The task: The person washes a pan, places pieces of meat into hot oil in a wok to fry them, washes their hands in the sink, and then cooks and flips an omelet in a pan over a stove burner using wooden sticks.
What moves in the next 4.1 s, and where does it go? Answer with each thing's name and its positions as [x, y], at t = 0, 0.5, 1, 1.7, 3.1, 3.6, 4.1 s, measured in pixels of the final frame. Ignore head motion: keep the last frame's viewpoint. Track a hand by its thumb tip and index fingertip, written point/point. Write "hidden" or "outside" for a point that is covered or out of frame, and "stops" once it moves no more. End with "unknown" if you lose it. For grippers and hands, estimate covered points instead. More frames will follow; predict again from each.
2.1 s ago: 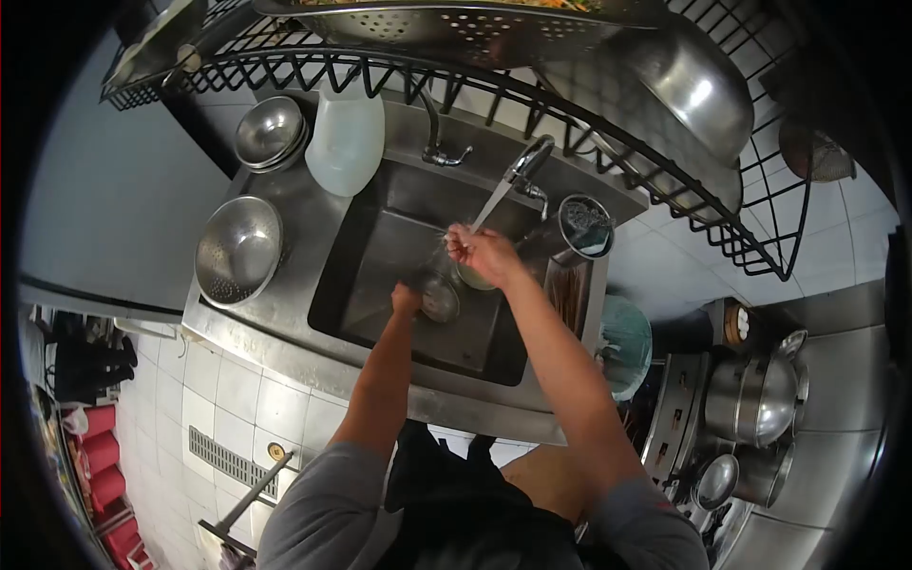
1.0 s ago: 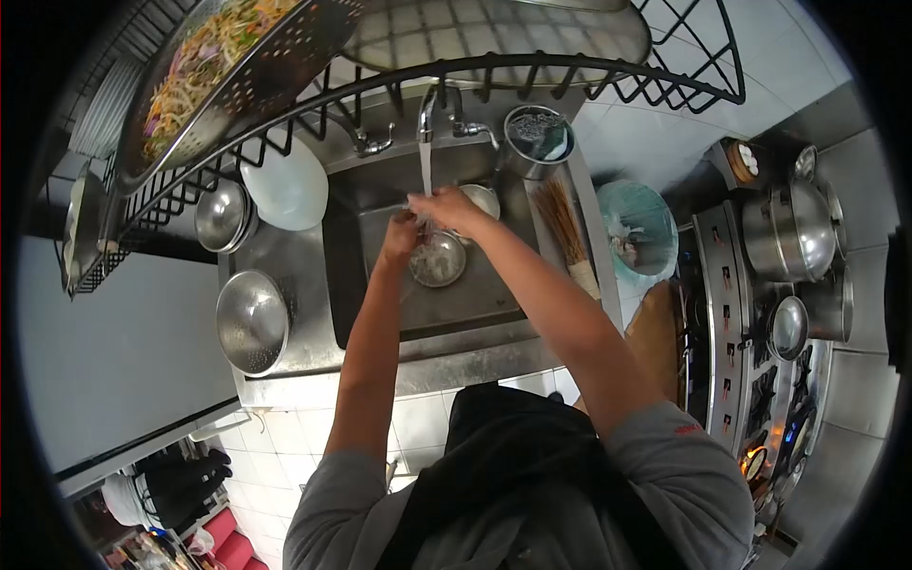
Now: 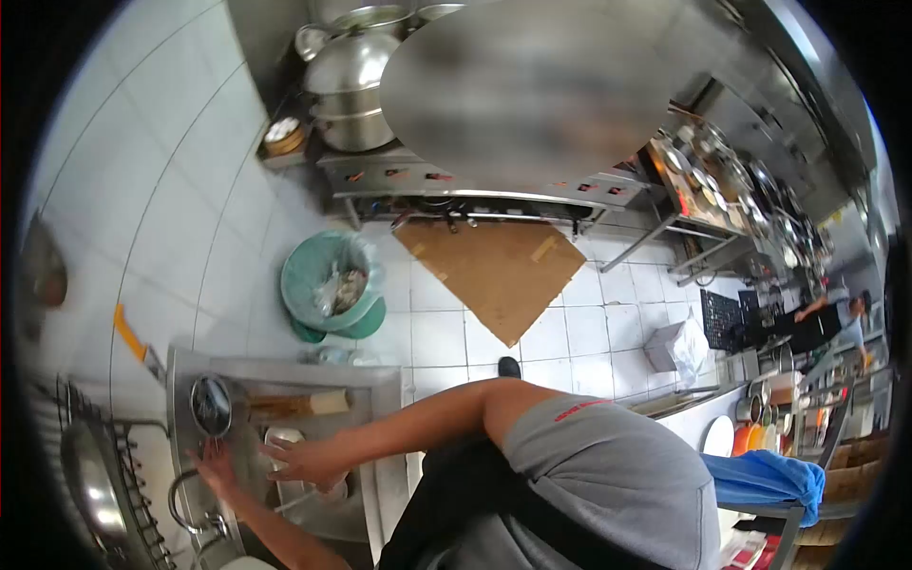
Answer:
left hand: [187, 450]/[202, 437] [230, 422]/[226, 437] [418, 193]/[413, 198] [656, 250]/[650, 254] [725, 351]/[720, 365] [669, 201]/[667, 207] [671, 190]/[669, 199]
right hand: [303, 476]/[287, 470] [530, 273]/[522, 253] [687, 243]/[686, 244] [712, 341]/[709, 344] [644, 404]/[642, 398] [685, 202]/[684, 202] [671, 202]/[676, 202]

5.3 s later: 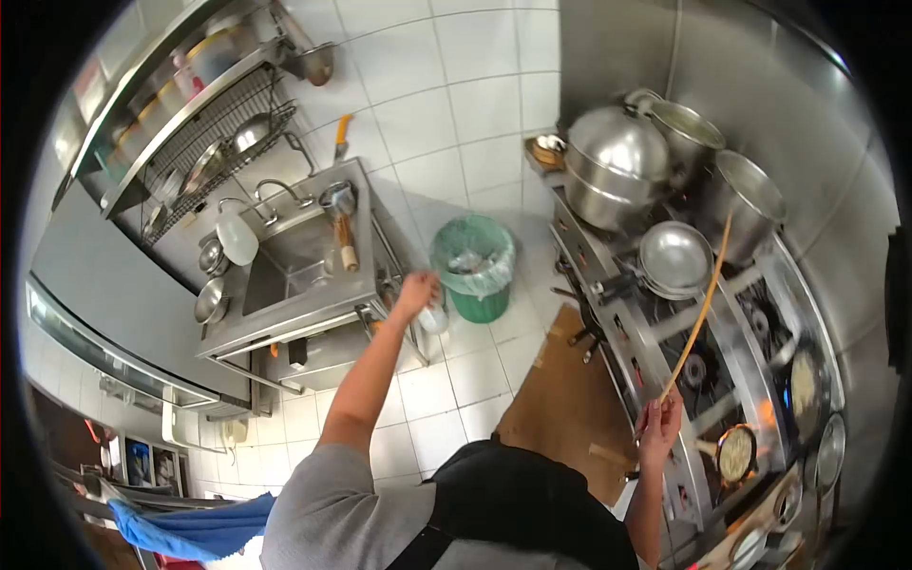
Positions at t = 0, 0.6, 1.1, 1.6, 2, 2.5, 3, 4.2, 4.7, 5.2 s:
long wooden stick: [700, 321] [522, 207] [489, 201] [626, 299] [692, 510] [735, 493] [746, 500] [650, 365] [641, 355] [646, 388]
long wooden stick: hidden [299, 20] [395, 69] [586, 231] [684, 365] [734, 388] [739, 393] [631, 364] [623, 356] [628, 385]
left hand: [435, 273]/[438, 282] [312, 32]/[309, 38] [304, 40]/[298, 39] [422, 0]/[422, 4] [675, 353]/[680, 354] [736, 393]/[739, 396] [741, 400]/[744, 401] [645, 355]/[640, 361] [625, 358]/[615, 364] [633, 389]/[623, 394]
right hand: [659, 400]/[660, 386] [542, 253]/[539, 256] [503, 236]/[501, 241] [608, 365]/[615, 362] [666, 536]/[672, 535] [728, 503]/[729, 500] [739, 507]/[738, 504] [697, 459]/[691, 453] [696, 489]/[689, 488] [695, 487]/[689, 489]

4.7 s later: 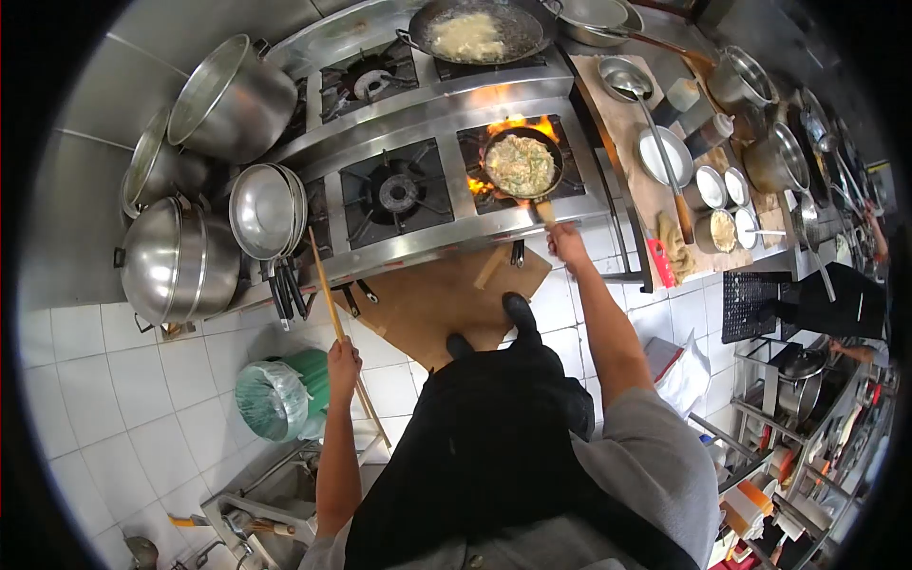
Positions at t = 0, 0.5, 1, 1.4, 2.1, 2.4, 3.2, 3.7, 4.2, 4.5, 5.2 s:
small frying pan with wooden handle: [520, 165] [526, 166] [553, 123] hidden [573, 180] [572, 170] [522, 156] stops
long wooden stick: [338, 331] [374, 333] [383, 331] [391, 326] [358, 384] [339, 376] [442, 218] [581, 209] [595, 203] [585, 192] [602, 187]
long wooden stick: [342, 339] [374, 339] [383, 336] [391, 332] [359, 390] [340, 380] [420, 192] [459, 202] [426, 187] [422, 176] [438, 165]
left hand: [345, 336]/[351, 349] [380, 332]/[384, 346] [390, 338]/[396, 353] [394, 344]/[400, 359] [365, 408]/[367, 420] [348, 391]/[350, 403] [440, 213]/[450, 220] [460, 203]/[456, 210] [432, 184]/[435, 182] [428, 174]/[428, 176] [442, 166]/[439, 166]
right hand: [543, 229]/[538, 235] [540, 227]/[541, 233] [594, 189]/[594, 196] unknown

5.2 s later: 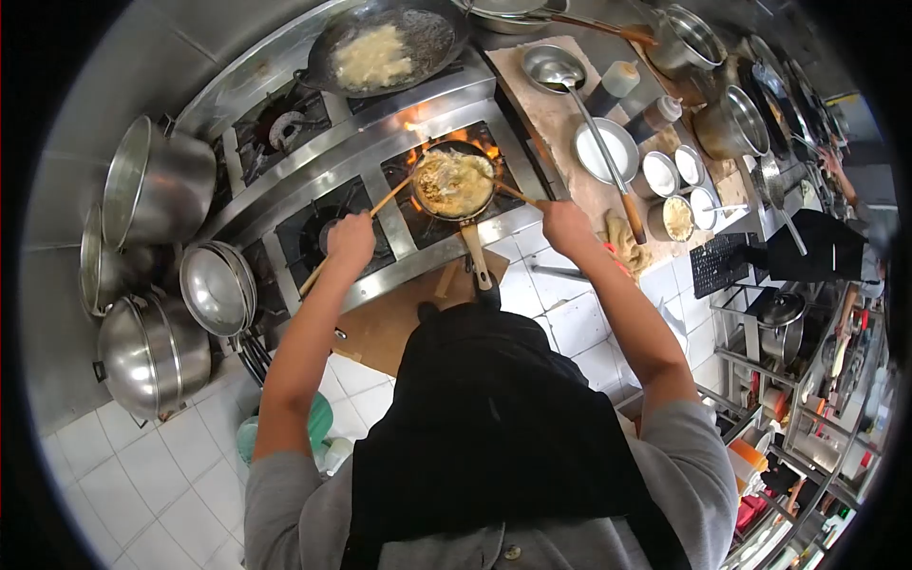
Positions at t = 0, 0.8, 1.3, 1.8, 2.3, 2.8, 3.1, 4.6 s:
long wooden stick: [539, 207] [544, 215] [532, 215] [524, 209] [524, 192] [548, 210] [549, 212] [532, 203]
long wooden stick: [363, 222] [368, 247] [368, 257] [360, 254] [365, 260] [377, 256] [369, 260] [356, 247]
left hand: [367, 224]/[365, 222] [378, 250]/[377, 248] [372, 260]/[370, 262] [362, 257]/[359, 261] [368, 261]/[365, 264] [379, 261]/[376, 265] [374, 262]/[371, 266] [361, 248]/[359, 253]
right hand: [550, 212]/[542, 204] [561, 226]/[547, 217] [553, 215]/[538, 207] [529, 214]/[517, 205] [527, 196]/[516, 191] [562, 219]/[546, 210] [557, 218]/[543, 211] [537, 208]/[524, 198]

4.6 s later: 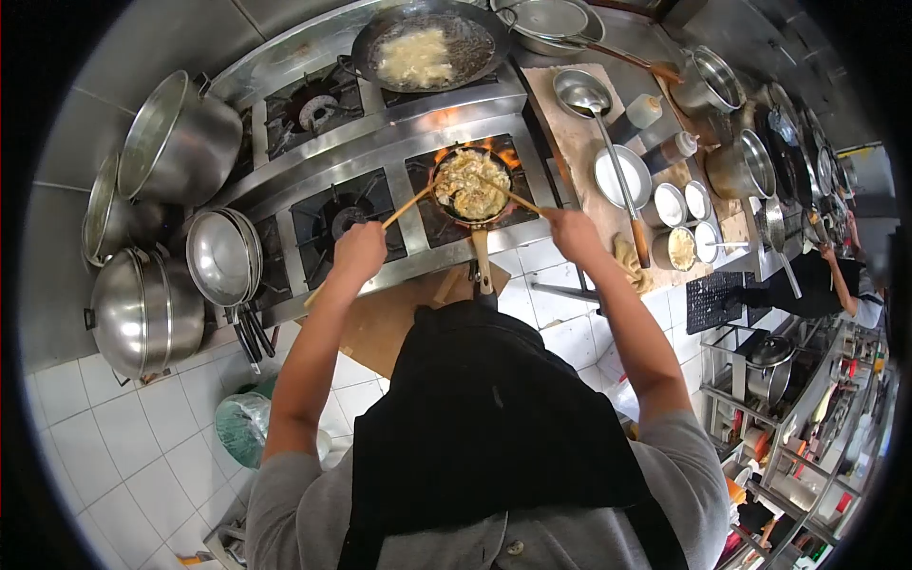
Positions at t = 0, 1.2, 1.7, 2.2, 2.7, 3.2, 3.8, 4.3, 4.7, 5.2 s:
long wooden stick: [549, 215] [552, 219] [573, 211] [584, 202] [551, 220] [527, 214] [538, 227] [545, 243] [546, 252] [557, 230]
long wooden stick: [376, 232] [405, 222] [408, 241] [403, 256] [396, 247] [384, 246] [382, 244] [387, 250] [388, 250] [388, 240]
left hand: [381, 233]/[377, 239] [413, 218]/[410, 221] [414, 242]/[408, 245] [404, 258]/[400, 261] [398, 248]/[394, 252] [385, 250]/[381, 254] [384, 245]/[382, 250] [392, 250]/[388, 253] [395, 254]/[389, 256] [396, 240]/[393, 243]
right hand: [553, 221]/[542, 210] [564, 241]/[555, 227] [580, 214]/[566, 206] [583, 205]/[573, 201] [556, 221]/[543, 215] [527, 216]/[519, 207] [536, 230]/[527, 221] [553, 248]/[543, 239] [555, 250]/[544, 242] [561, 236]/[551, 225]

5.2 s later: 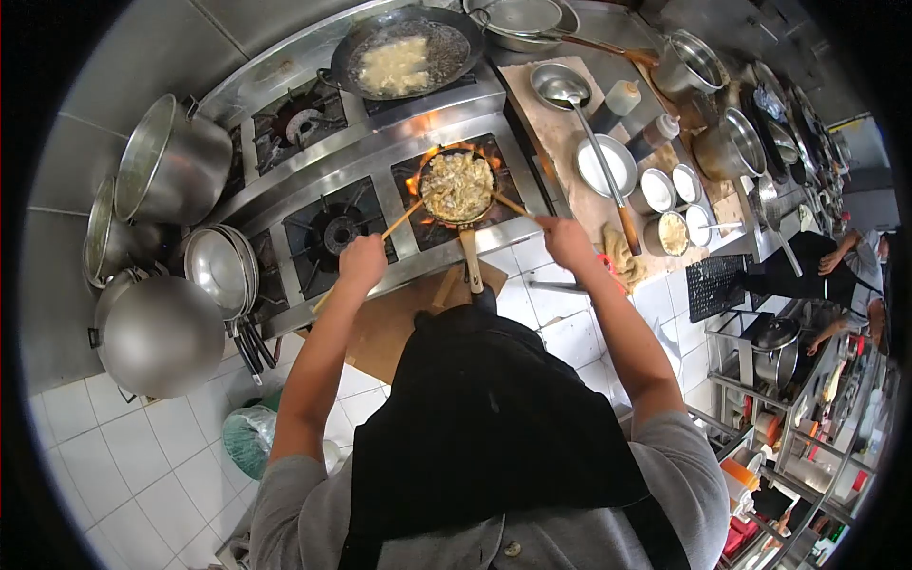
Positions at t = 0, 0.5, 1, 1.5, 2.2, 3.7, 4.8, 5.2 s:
long wooden stick: [542, 224] [517, 204] [521, 207] [544, 218] [536, 238] [526, 220] [576, 192] [580, 203]
long wooden stick: [375, 245] [377, 234] [380, 230] [388, 232] [403, 226] [382, 257] [350, 308] [346, 325]
left hand: [382, 244]/[380, 248] [381, 238]/[377, 240] [383, 232]/[381, 233] [395, 232]/[392, 234] [403, 233]/[401, 232] [385, 259]/[382, 264] [360, 320]/[367, 328] [359, 337]/[365, 343]
right hand: [546, 229]/[535, 219] [519, 210]/[509, 203] [519, 209]/[509, 202] [544, 224]/[537, 215] [541, 246]/[537, 238] [534, 229]/[522, 220] [606, 230]/[603, 211] [624, 271]/[622, 252]

